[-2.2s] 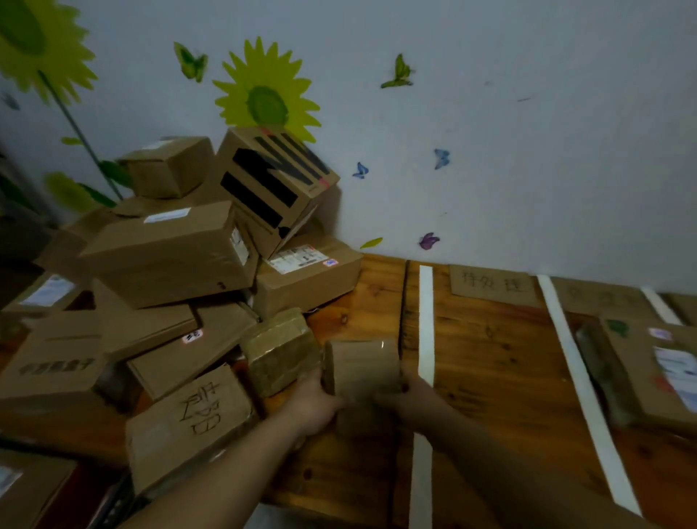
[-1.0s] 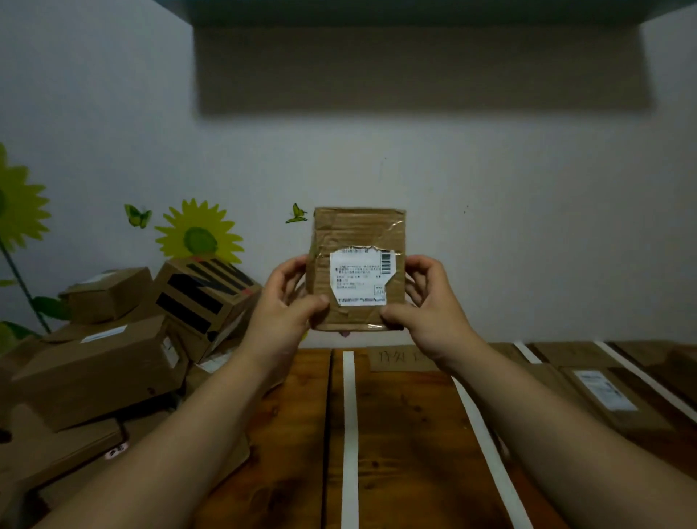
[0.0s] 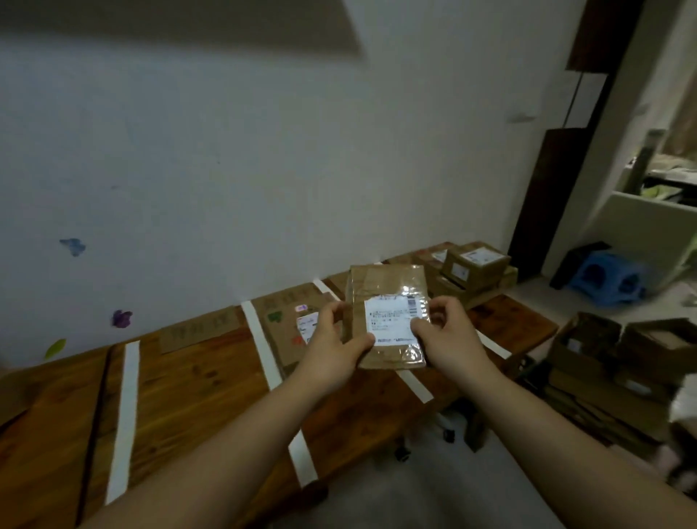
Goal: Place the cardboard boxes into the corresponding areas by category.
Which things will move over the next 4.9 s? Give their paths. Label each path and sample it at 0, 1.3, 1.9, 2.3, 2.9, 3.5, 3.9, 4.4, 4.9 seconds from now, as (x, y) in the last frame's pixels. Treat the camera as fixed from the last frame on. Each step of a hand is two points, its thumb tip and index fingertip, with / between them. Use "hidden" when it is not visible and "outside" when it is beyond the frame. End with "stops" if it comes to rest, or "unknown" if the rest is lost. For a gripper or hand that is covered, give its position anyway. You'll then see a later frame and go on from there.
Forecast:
small cardboard box with torn white label: (388, 316) (409, 275) (406, 285) stops
left hand: (373, 331)/(347, 296) (410, 275)/(393, 271) (390, 323)/(380, 302) (390, 317)/(375, 298) (310, 301)/(286, 279) outside outside outside outside
right hand: (412, 316)/(423, 299) (418, 287)/(411, 263) (415, 291)/(408, 273) (410, 298)/(403, 276) (335, 285)/(326, 269) (71, 394)/(66, 359) outside outside outside

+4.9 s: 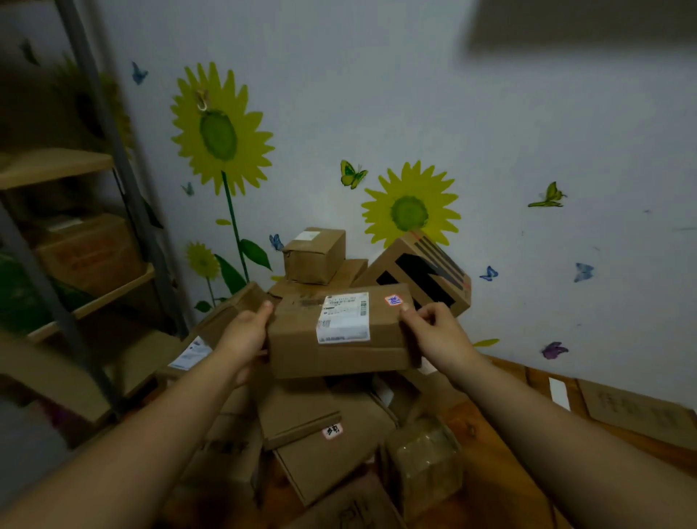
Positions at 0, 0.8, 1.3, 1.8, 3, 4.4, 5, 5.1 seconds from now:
rectangular cardboard box with label and pink sticker: (341, 330) (512, 348) outside outside hidden outside hidden hidden
left hand: (272, 300)/(278, 318) (494, 437)/(481, 387) outside unknown
right hand: (400, 303)/(410, 315) outside outside unknown

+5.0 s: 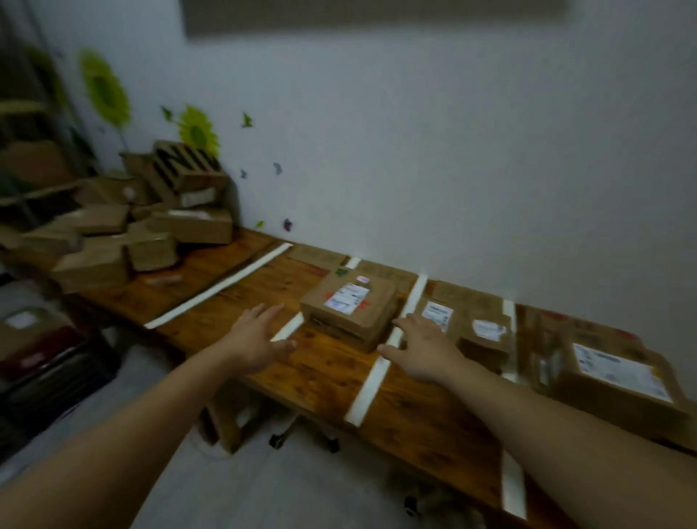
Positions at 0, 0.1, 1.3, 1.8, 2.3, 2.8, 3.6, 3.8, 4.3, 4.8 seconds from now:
flat cardboard mailer box with white label: (96, 219) (96, 219) (96, 219) (96, 219) (93, 212) (44, 172) (11, 155) (17, 159) (63, 186) (128, 235)
left hand: (297, 338)/(282, 298) (232, 326)/(217, 288) (15, 212)/(2, 197) (42, 196)/(42, 189) (81, 207)/(85, 209) (36, 175)/(45, 175) (12, 169)/(25, 149) (18, 173)/(34, 152) (68, 191)/(81, 172) (118, 248)/(152, 230)
right hand: (374, 342)/(390, 314) (317, 321)/(337, 296) (78, 202)/(100, 194) (83, 200)/(105, 195) (96, 213)/(114, 212) (56, 160)/(59, 168) (17, 164)/(33, 146) (26, 172)/(38, 152) (64, 202)/(80, 175) (96, 249)/(133, 237)

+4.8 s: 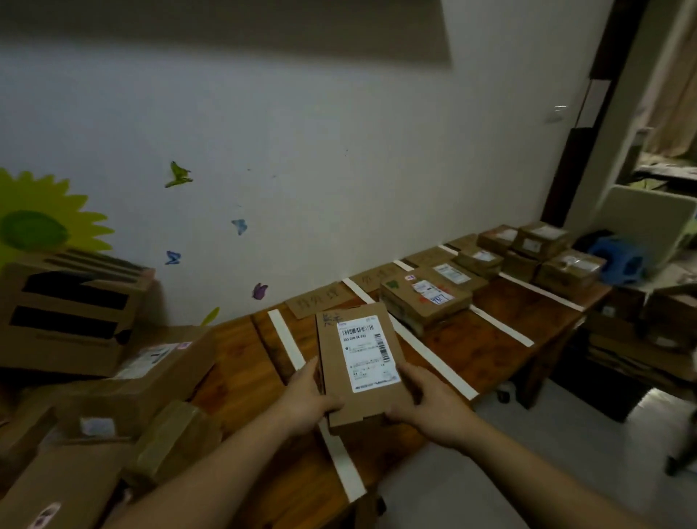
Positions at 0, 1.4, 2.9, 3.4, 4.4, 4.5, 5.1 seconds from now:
flat cardboard mailer box with white label: (363, 364) (331, 340) (313, 335) stops
cardboard box with large black Spark lettering: (74, 313) (74, 313) (74, 313) (82, 310) (99, 264) (82, 258) (69, 375)
left hand: (346, 401)/(328, 351) (333, 363)/(315, 343) (101, 401)/(51, 373) outside outside/(19, 268) outside outside
right hand: (379, 409)/(384, 354) (352, 353)/(346, 340) (176, 356)/(171, 332) (70, 343)/(81, 312) (117, 263)/(139, 238) (102, 271)/(137, 229) (96, 297)/(114, 320)

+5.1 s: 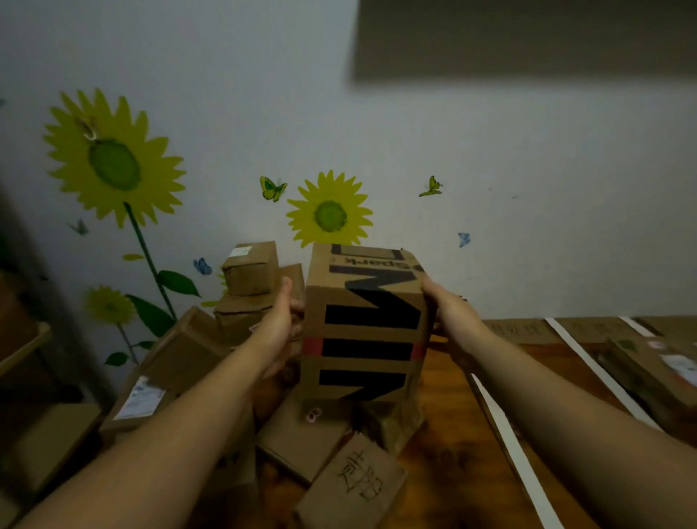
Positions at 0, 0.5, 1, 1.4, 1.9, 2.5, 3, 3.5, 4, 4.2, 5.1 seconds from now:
cardboard box with large black Spark lettering: (363, 324) (426, 302) (505, 339) (517, 312) (554, 410) (611, 450) (608, 449) (610, 439) stops
small box wrapped in glossy tape: (396, 423) (396, 423) (396, 423) (396, 423) (396, 423) (396, 423) (396, 423) (396, 423) (396, 423) (389, 404) (410, 386)
left hand: (296, 278)/(317, 306) (429, 334)/(387, 311) (478, 316)/(468, 342) (508, 364)/(486, 317) (548, 445)/(510, 381) (625, 459)/(591, 417) (638, 468)/(582, 419) (458, 401)/(414, 368) (372, 419)/(351, 389) (391, 411)/(372, 394) (407, 403)/(404, 352)
right hand: (420, 276)/(412, 296) (544, 285)/(516, 282) (655, 328)/(649, 310) (624, 391)/(635, 299) (644, 473)/(631, 394) (694, 476)/(671, 423) (681, 465)/(658, 415) (527, 391)/(514, 360) (415, 395)/(419, 375) (397, 385)/(406, 377) (428, 350)/(422, 353)

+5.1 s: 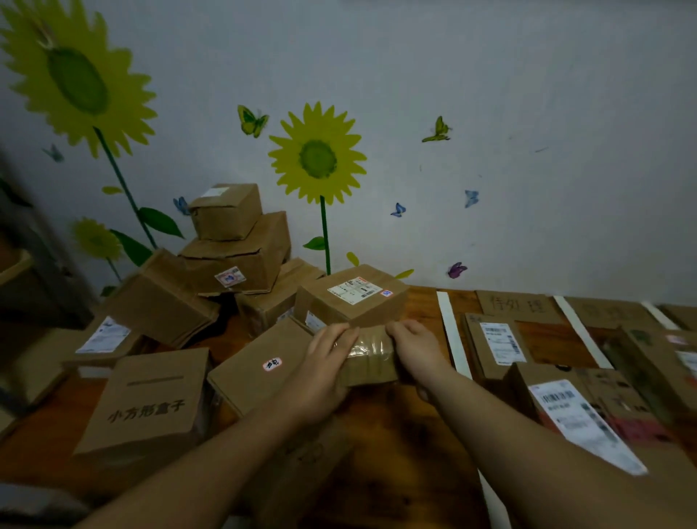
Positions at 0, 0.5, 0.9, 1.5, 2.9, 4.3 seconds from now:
small box wrapped in glossy tape: (369, 357) (388, 365) (522, 350) outside (559, 349) hidden
left hand: (355, 376)/(360, 321) (353, 376)/(351, 345) (500, 410)/(467, 315) outside (578, 357)/(549, 331) (241, 489)/(221, 485)
right hand: (389, 322)/(384, 324) (430, 370)/(445, 337) (609, 346)/(622, 319) outside (585, 353)/(586, 339) (311, 434)/(310, 417)

